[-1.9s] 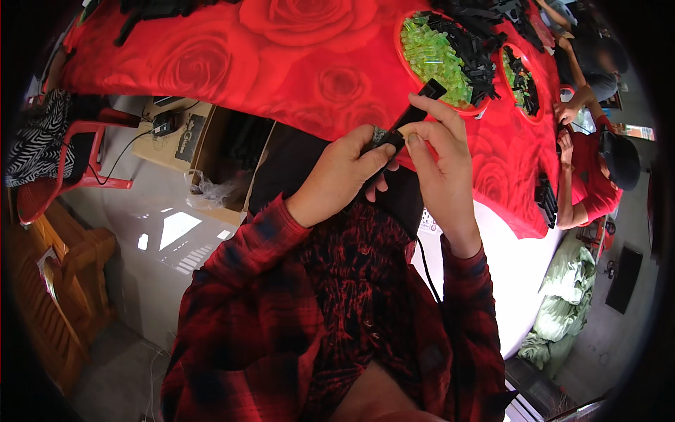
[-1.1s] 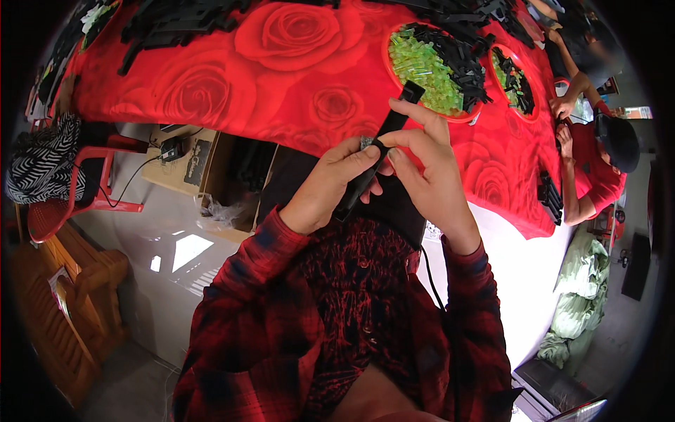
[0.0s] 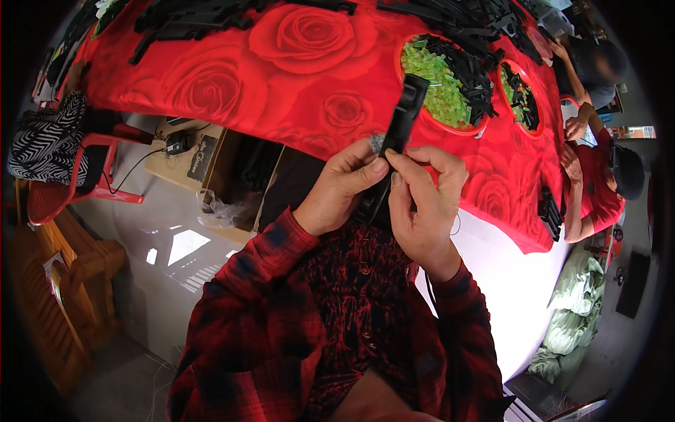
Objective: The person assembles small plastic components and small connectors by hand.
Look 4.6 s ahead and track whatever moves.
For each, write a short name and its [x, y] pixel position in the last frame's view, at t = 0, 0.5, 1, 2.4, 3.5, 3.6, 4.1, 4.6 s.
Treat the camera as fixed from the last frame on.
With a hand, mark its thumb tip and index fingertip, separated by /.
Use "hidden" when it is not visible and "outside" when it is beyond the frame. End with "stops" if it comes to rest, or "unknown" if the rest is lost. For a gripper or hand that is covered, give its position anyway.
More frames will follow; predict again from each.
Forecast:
long black plastic frame: [390, 148] [385, 159] [392, 166] [400, 174] [388, 189] [388, 185] [387, 179] [384, 187]
left hand: [381, 160]/[393, 140] [384, 165]/[387, 164] [392, 169]/[391, 173] [395, 180]/[382, 188] [380, 179]/[395, 190] [375, 174]/[392, 186] stops
right hand: [399, 181]/[393, 154] [398, 183]/[389, 158] [420, 134]/[448, 102] [423, 152]/[444, 126] [405, 178]/[405, 168] [404, 178]/[404, 165] [398, 177]/[401, 163] [390, 178]/[397, 174]

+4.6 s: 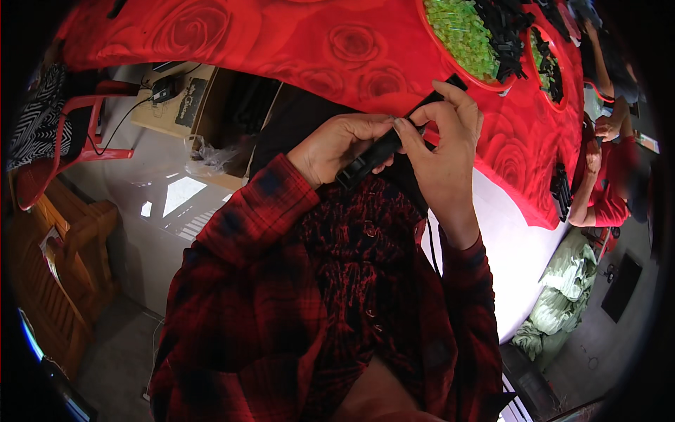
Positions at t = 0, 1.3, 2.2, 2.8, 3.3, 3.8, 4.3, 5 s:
long black plastic frame: [399, 134] [411, 109] [396, 88] [396, 90] [396, 82] [391, 77] [388, 78] [391, 96]
left hand: [384, 119]/[405, 128] [399, 123]/[409, 94] [372, 32]/[416, 58] [371, 37]/[409, 58] [359, 33]/[403, 54] [357, 27]/[391, 40] [350, 30]/[391, 46] [370, 42]/[407, 69]
right hand: [407, 124]/[416, 120] [430, 98]/[437, 104] [438, 98]/[446, 86] [401, 128]/[411, 86] [413, 111]/[408, 88] [403, 99]/[399, 72] [406, 106]/[398, 77] [395, 126]/[392, 111]

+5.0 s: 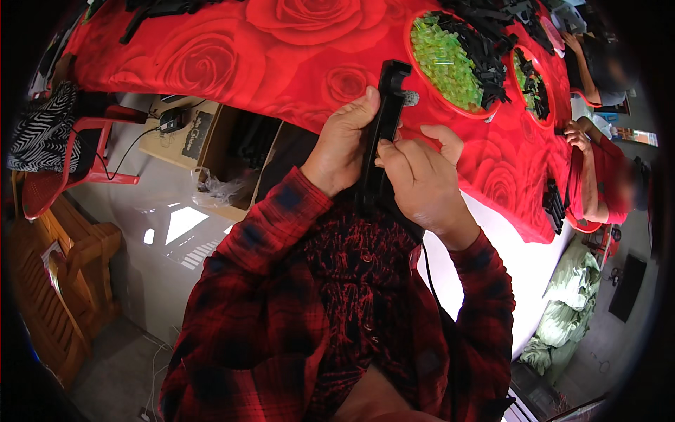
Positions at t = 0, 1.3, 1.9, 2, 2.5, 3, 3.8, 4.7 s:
long black plastic frame: [381, 135] [376, 150] [369, 142] [368, 143] [375, 149] [374, 150] [376, 149] [386, 152]
small black plastic clip: hidden hidden hidden hidden [402, 150] [384, 151] hidden [388, 154]
left hand: [361, 87]/[394, 109] [377, 100]/[396, 116] [353, 93]/[382, 114] [353, 93]/[382, 114] [360, 96]/[390, 118] [367, 100]/[396, 117] [367, 103]/[398, 113] [372, 145]/[402, 135]
right hand: [386, 162]/[382, 149] [403, 151]/[391, 143] [371, 206]/[371, 180] [368, 209]/[365, 184] [418, 139]/[409, 134] [392, 139]/[388, 136] [387, 144]/[388, 139] [403, 142]/[404, 142]

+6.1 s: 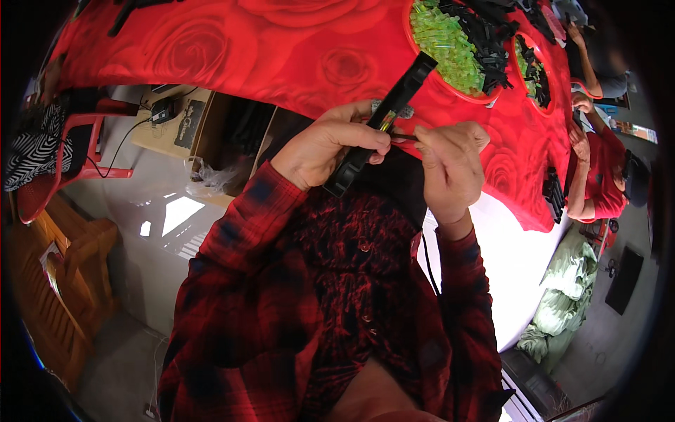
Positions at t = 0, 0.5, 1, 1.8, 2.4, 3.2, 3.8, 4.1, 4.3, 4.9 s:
long black plastic frame: [382, 121] [376, 111] [379, 116] [385, 119] [382, 130] [383, 133] [388, 133] [389, 130] [388, 125] [396, 122]
small black plastic clip: [404, 137] [404, 133] [415, 132] [394, 135] [386, 130] [387, 133] [391, 134] hidden hidden hidden
left hand: [386, 137]/[396, 118] [392, 137]/[388, 106] [367, 91]/[393, 108] [370, 100]/[396, 108] [376, 103]/[399, 119] [377, 112]/[393, 124] [377, 126]/[398, 119] [394, 133]/[405, 121] [395, 127]/[401, 121] [399, 130]/[397, 122]
right hand: [419, 141]/[421, 130] [403, 147]/[413, 123] [414, 146]/[424, 127] [417, 132]/[416, 126] [405, 113]/[417, 127] [406, 117]/[414, 128] [411, 120]/[416, 126] [403, 131]/[413, 123] [402, 134]/[413, 120] [431, 124]/[419, 118]

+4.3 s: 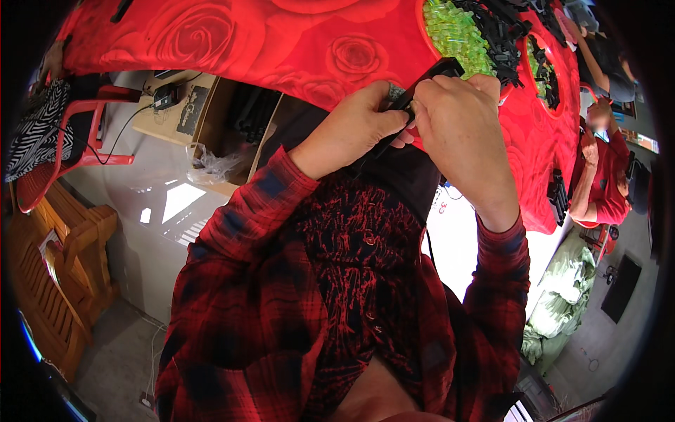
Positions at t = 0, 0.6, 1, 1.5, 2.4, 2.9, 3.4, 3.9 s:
right hand: [413, 126]/[425, 112] [443, 118]/[430, 110] [447, 128]/[433, 113] [445, 123]/[430, 109] [444, 121]/[431, 110] [449, 123]/[437, 109] [441, 121]/[433, 112] [438, 122]/[428, 108]

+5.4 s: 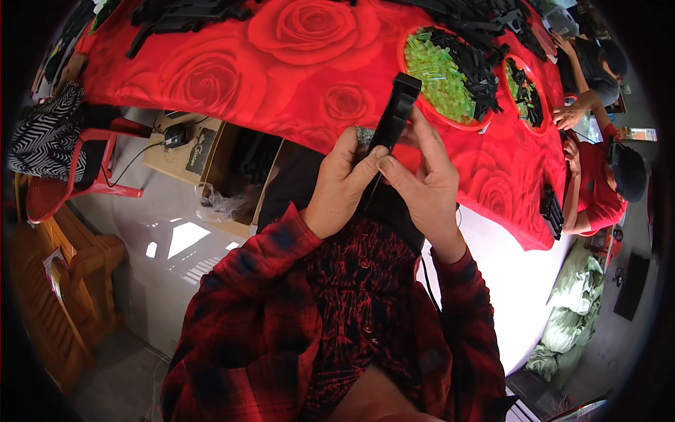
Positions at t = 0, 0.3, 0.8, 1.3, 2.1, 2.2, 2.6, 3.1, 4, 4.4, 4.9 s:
long black plastic frame: [383, 142] [384, 152] [389, 148] [383, 151] [383, 175] [380, 149] [379, 126] [353, 139] [376, 177] [376, 175] [386, 168]
small black plastic clip: hidden hidden hidden hidden hidden hidden hidden [412, 145] [378, 174] [379, 173] hidden
left hand: [382, 150]/[383, 141] [383, 157]/[381, 149] [391, 155]/[386, 154] [382, 165]/[382, 152] [356, 134]/[390, 152] [319, 105]/[378, 129] [346, 113]/[367, 112] [336, 106]/[372, 125] [380, 142]/[397, 151] [377, 144]/[397, 152] [383, 163]/[401, 164]
right hand: [382, 161]/[407, 105] [380, 170]/[409, 114] [390, 163]/[412, 114] [401, 155]/[403, 142] [429, 145]/[423, 142] [440, 137]/[432, 134] [426, 145]/[427, 141] [435, 141]/[432, 137] [388, 162]/[393, 166] [387, 163]/[394, 167] [398, 155]/[404, 159]

